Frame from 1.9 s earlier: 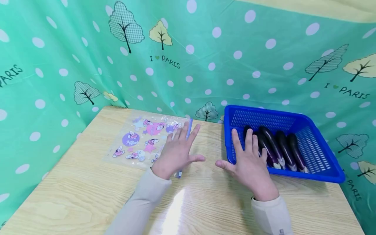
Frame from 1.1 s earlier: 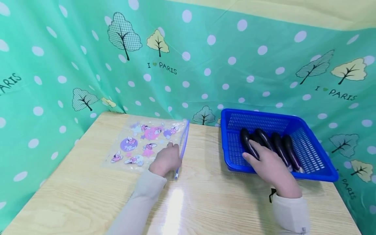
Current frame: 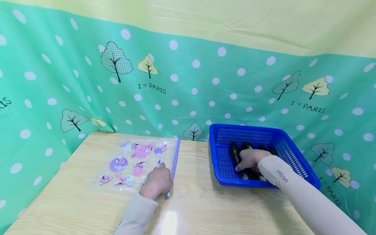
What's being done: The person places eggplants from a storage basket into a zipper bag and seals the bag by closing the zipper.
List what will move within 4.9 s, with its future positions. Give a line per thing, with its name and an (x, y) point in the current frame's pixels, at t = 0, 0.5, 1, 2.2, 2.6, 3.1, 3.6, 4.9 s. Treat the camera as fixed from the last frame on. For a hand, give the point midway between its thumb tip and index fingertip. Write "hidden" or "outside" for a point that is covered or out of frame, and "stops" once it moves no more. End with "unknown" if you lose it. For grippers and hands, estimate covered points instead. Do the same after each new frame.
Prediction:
clear zipper bag with cartoon prints: (139, 163) (139, 163) (139, 163) (136, 163) (137, 163) (133, 162) stops
dark purple eggplant: (237, 159) (228, 155) (229, 147) (227, 143) (228, 141) (185, 169) (171, 171) (156, 148)
left hand: (166, 182) (166, 182) (166, 181) (165, 179) (161, 173) (156, 182) (158, 182) (157, 185)
right hand: (239, 171) (236, 168) (236, 145) (230, 143) (231, 143) (189, 170) (174, 173) (161, 152)

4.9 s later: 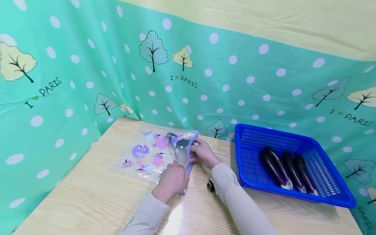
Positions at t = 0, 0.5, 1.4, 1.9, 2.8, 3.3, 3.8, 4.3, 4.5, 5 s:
dark purple eggplant: (182, 141) (175, 135) stops
dark purple eggplant: (270, 167) (270, 167) (270, 167) (270, 167) (270, 167) (270, 167) (269, 167) (258, 156) (256, 153) (254, 145)
right hand: (186, 146) (185, 143) (186, 146) (190, 156) (238, 145) (274, 165) (279, 180) (269, 164) (268, 157) (259, 145)

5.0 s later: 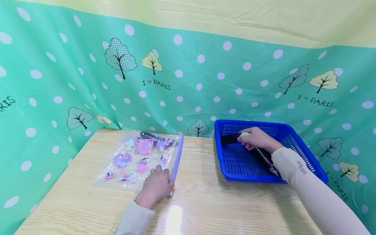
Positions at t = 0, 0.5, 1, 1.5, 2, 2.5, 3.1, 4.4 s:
dark purple eggplant: (233, 138) (231, 138) (233, 134) (235, 126) (223, 135) (198, 165) (181, 166) (161, 147)
left hand: (166, 180) (166, 182) (165, 184) (164, 184) (164, 183) (160, 183) (161, 186) (159, 188)
right hand: (237, 139) (234, 137) (237, 133) (238, 126) (227, 136) (202, 166) (182, 168) (166, 152)

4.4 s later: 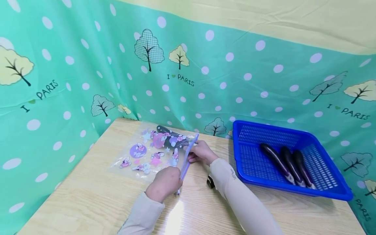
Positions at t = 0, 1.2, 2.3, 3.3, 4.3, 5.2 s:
dark purple eggplant: (277, 161) (277, 161) (277, 161) (262, 153) (254, 147) (249, 142)
right hand: (183, 148) (193, 152) (247, 146) (272, 160) (266, 146) (253, 143)

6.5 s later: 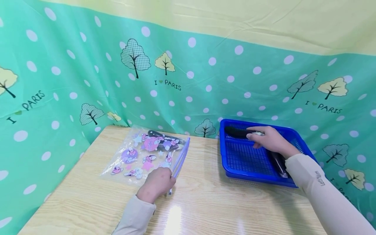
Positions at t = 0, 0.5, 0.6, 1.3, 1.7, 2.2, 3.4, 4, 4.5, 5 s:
dark purple eggplant: (241, 134) (237, 137) (233, 141) (195, 172) (186, 169) (179, 162) (160, 153) stops
right hand: (246, 133) (244, 138) (240, 142) (199, 173) (190, 171) (183, 164) (174, 160) (176, 159) (186, 159) (200, 149)

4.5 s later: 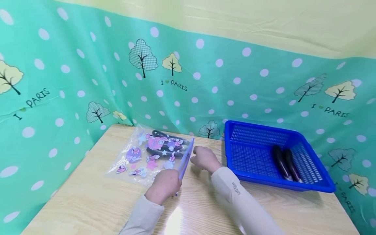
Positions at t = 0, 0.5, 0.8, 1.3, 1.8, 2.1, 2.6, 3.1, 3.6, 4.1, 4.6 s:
dark purple eggplant: (280, 162) (280, 162) (280, 162) (280, 161) (280, 159) (276, 158) (252, 153) (246, 145) (243, 139) (240, 140) (240, 141)
right hand: (191, 159) (205, 150) (226, 146) (265, 145) (282, 169) (281, 173) (263, 163) (257, 148) (248, 139) (242, 141) (241, 143)

